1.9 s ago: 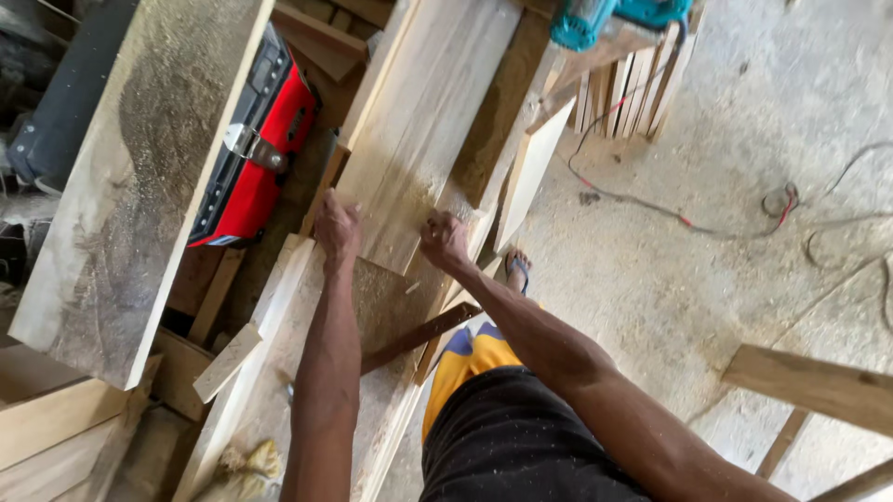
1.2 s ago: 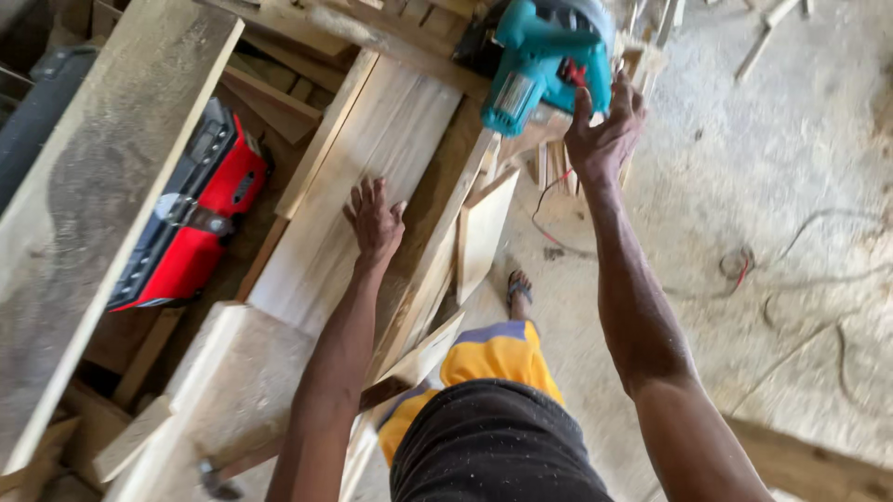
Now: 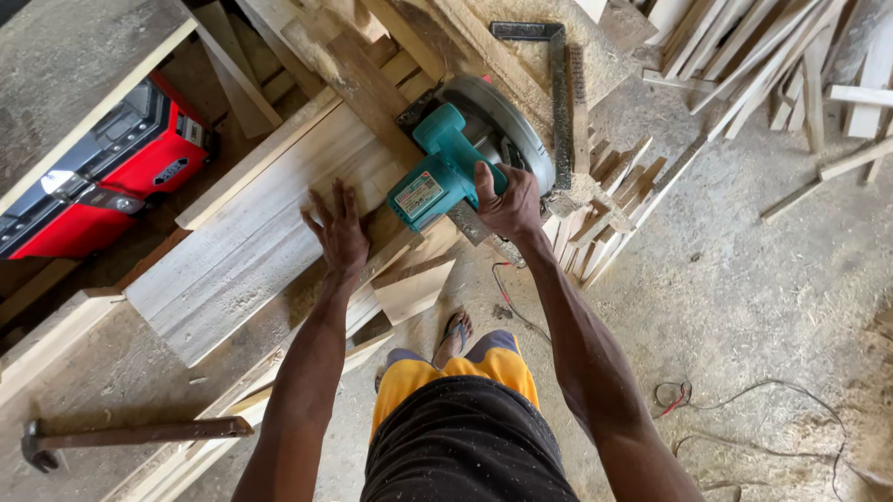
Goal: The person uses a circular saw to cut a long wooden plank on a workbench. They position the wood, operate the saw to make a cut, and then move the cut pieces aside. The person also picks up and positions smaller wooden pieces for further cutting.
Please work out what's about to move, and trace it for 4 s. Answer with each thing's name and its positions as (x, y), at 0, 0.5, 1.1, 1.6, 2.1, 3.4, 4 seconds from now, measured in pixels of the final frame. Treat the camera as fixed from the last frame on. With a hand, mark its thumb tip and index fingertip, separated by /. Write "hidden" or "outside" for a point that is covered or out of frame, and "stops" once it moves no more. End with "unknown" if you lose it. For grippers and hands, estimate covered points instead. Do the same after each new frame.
teal circular saw: (465, 153) (450, 138) (433, 123) (422, 109) (405, 93) (365, 56) (440, 131)
right hand: (478, 166)/(492, 196) (462, 147)/(477, 180) (444, 128)/(459, 161) (429, 112)/(442, 146) (410, 89)/(423, 124) (339, 35)/(359, 76) (427, 139)/(442, 164)

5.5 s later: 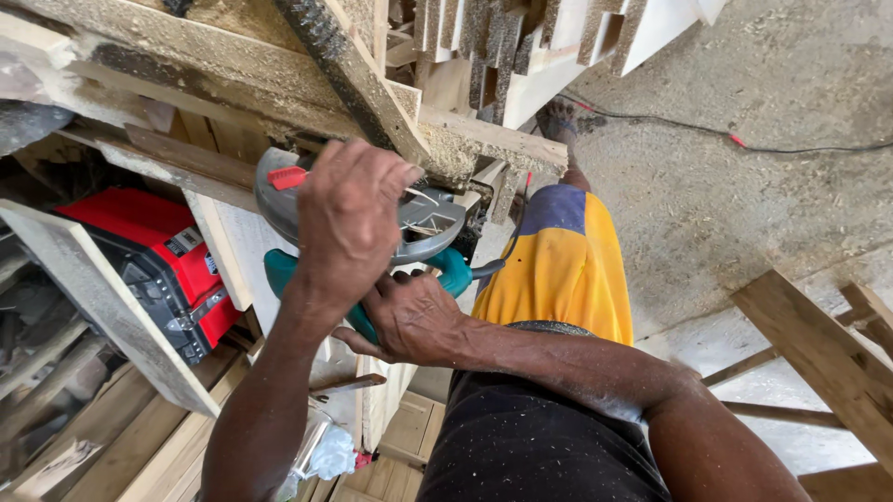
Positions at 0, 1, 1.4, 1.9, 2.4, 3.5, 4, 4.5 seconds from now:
teal circular saw: (398, 244) (387, 254) (388, 252) (388, 254) (377, 255) (367, 244) (365, 240) (377, 242)
left hand: (409, 169)/(406, 180) (404, 205)/(408, 211) (408, 232)/(425, 223) (429, 207)/(421, 210) (402, 121)/(410, 109) (339, 191)/(363, 166) (337, 194)/(352, 175) (362, 205)/(381, 177)
right hand: (347, 336)/(365, 292) (339, 339)/(363, 292) (341, 339)/(359, 290) (344, 335)/(371, 297) (344, 331)/(373, 293) (402, 196)/(405, 194) (397, 205)/(393, 205) (440, 227)/(447, 229)

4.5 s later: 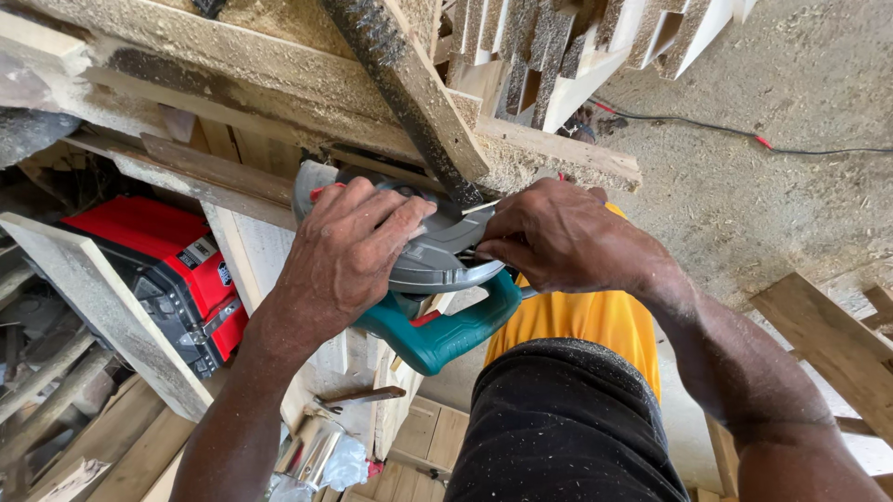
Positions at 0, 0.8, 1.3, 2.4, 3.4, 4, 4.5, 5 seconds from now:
pale wooden plank with a split end: (265, 251) (265, 251) (265, 251) (265, 251) (294, 265) (302, 283) (315, 369) (347, 381)
left hand: (404, 229)/(425, 199) (386, 289)/(385, 273) (329, 333)/(324, 327) (333, 327)/(320, 340) (321, 324)/(328, 319) (311, 340)/(308, 330) (320, 402)/(314, 397) (399, 447)/(398, 449)
right hand: (485, 250)/(489, 250) (589, 227)/(582, 236) (525, 204)/(503, 190) (340, 323)/(354, 302) (332, 291)/(338, 283) (331, 293)/(340, 301) (367, 335)/(373, 335) (372, 346)/(371, 339)

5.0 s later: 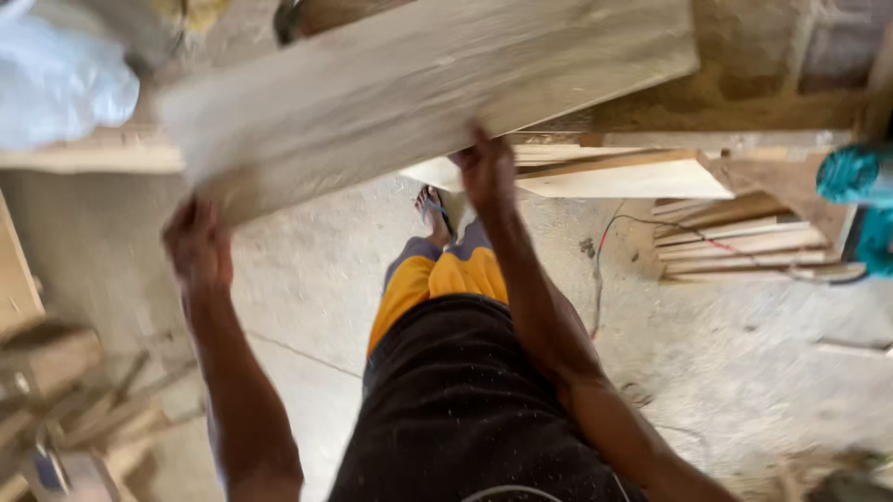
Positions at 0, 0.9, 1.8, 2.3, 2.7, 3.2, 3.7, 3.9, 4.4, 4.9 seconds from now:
pale wooden plank with a split end: (433, 91) (366, 56) (293, 47) (254, 7) outside outside outside stops
wooden plank with a dark-stained face: outside outside outside outside outside outside (551, 88) (551, 105) (514, 86) outside
left hand: (216, 206)/(211, 206) (258, 250)/(260, 240) (325, 269)/(326, 264) (337, 240)/(340, 237) (327, 235)/(333, 229) (330, 210)/(337, 207) (349, 240)/(391, 201) (370, 233)/(384, 193) (332, 179)/(337, 125) (534, 47)/outside
right hand: (479, 119)/(475, 111) (359, 127)/(366, 123) outside outside outside outside (576, 169)/(550, 186) (546, 179)/(523, 202) (558, 196)/(575, 176) outside

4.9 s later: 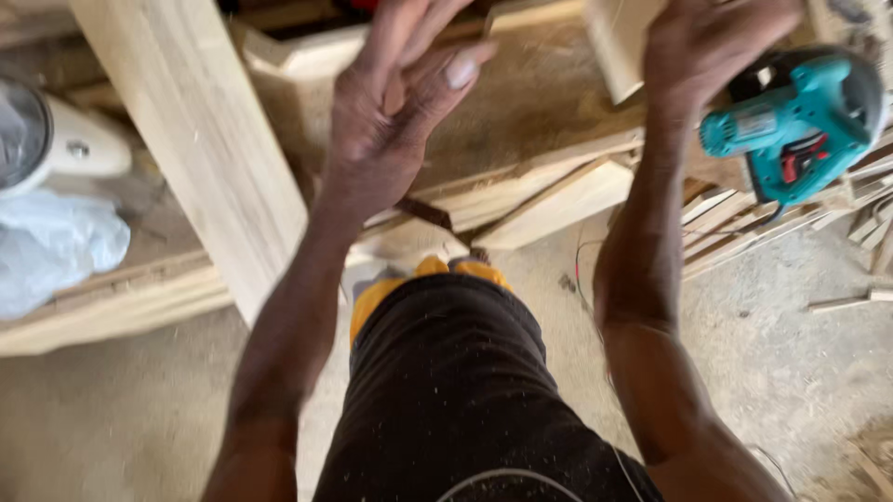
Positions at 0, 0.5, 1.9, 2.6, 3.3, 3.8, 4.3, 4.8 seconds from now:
teal circular saw: (798, 123) (798, 123) (798, 123) (798, 123) (798, 123) (817, 118) (825, 87) (810, 61)
wooden plank with a dark-stained face: (628, 35) (530, 84) (555, 85) (539, 92) (531, 87) (513, 79) (504, 78) (499, 84)
left hand: (437, 84)/(408, 13) (320, 219)/(316, 216) (436, 118)/(418, 107) (431, 139)/(410, 110) (526, 138)/(530, 91) (554, 125)/(558, 81) (530, 126)/(538, 86) (529, 124)/(541, 85)
right hand: (716, 27)/outside (648, 67)/(644, 48) (580, 110)/(577, 114) (566, 106)/(562, 126) (825, 181)/(828, 191) (808, 150)/(762, 172) (783, 113)/(759, 145) (777, 83)/(746, 118)

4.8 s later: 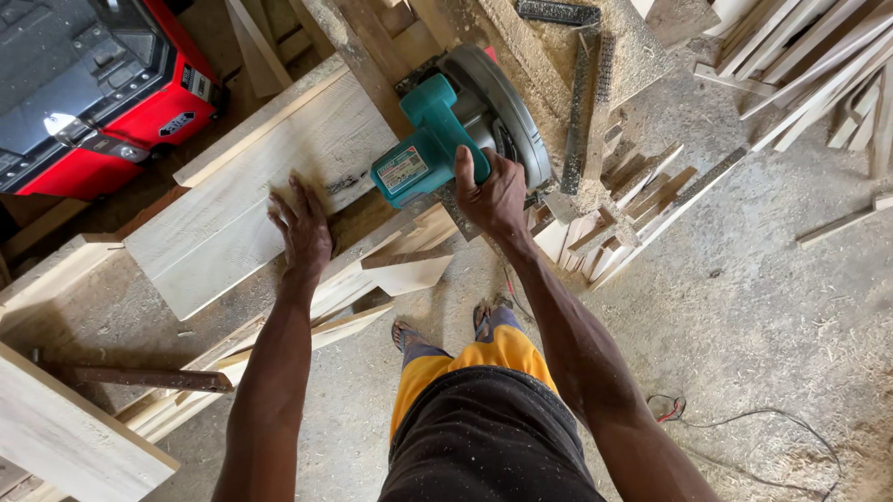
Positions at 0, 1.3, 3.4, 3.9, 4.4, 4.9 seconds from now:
teal circular saw: (458, 132) (426, 84) hidden (489, 156) (513, 179) (513, 179)
wooden plank with a dark-stained face: (265, 195) (268, 190) (267, 201) (272, 195) (280, 189) (293, 176)
left hand: (315, 219)/(307, 180) (316, 219)/(305, 178) (331, 208)/(310, 168) (342, 206)/(322, 170) (235, 226)/(198, 214) (185, 259)/(160, 265)
right hand: (459, 151)/(469, 179) (419, 96)/(433, 129) unknown

